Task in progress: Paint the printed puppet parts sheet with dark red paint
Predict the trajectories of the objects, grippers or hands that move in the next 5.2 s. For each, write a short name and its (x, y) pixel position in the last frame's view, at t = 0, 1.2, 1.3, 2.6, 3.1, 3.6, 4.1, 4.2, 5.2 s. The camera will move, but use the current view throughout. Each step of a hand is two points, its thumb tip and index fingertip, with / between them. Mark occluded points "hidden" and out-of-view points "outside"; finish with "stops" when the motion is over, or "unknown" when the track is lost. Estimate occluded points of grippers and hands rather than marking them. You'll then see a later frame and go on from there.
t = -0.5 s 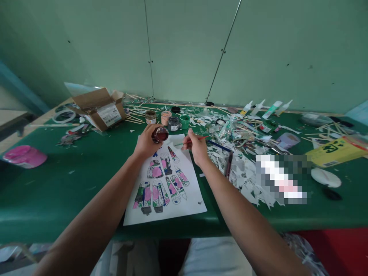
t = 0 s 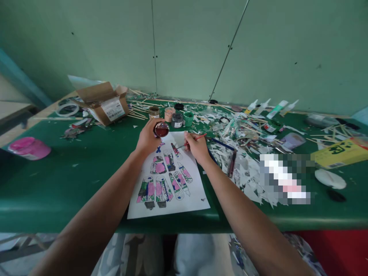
jar of dark red paint: (162, 130) (163, 129) (162, 128) (169, 135) (165, 129) (166, 128) (168, 129) stops
thin red paintbrush: (194, 138) (189, 144) (190, 144) (195, 137) (194, 140) stops
left hand: (156, 137)/(165, 122) (164, 137)/(163, 122) (164, 137)/(163, 122) (166, 140)/(174, 125) (165, 137)/(168, 121) (167, 137)/(169, 121) (167, 137)/(171, 122) stops
right hand: (183, 131)/(186, 144) (179, 136)/(185, 149) (179, 136)/(185, 149) (195, 125)/(189, 137) (184, 131)/(187, 145) (180, 137)/(188, 149) stops

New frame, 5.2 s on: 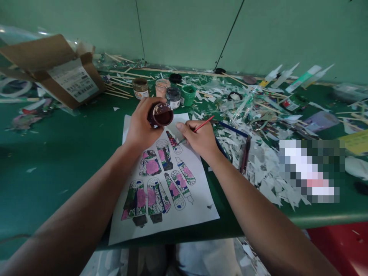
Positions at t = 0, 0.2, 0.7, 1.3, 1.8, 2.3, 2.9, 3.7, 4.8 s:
jar of dark red paint: (161, 115) (161, 114) (162, 115) (162, 115) (161, 115) (162, 115) (163, 117) (164, 122) (162, 117)
thin red paintbrush: (195, 130) (195, 130) (194, 130) (194, 130) (195, 130) (195, 129) (197, 129) (216, 118) (193, 128)
left hand: (160, 124)/(166, 103) (161, 124)/(166, 103) (163, 125)/(167, 104) (163, 125)/(167, 104) (161, 126)/(167, 104) (163, 125)/(167, 105) (162, 126)/(168, 106) (161, 132)/(172, 114) (159, 128)/(168, 109)
right hand: (176, 122)/(190, 140) (176, 121)/(187, 140) (178, 123)/(184, 141) (179, 122)/(185, 141) (178, 123)/(185, 141) (179, 122)/(184, 141) (181, 120)/(187, 138) (204, 99)/(198, 122) (179, 121)/(190, 138)

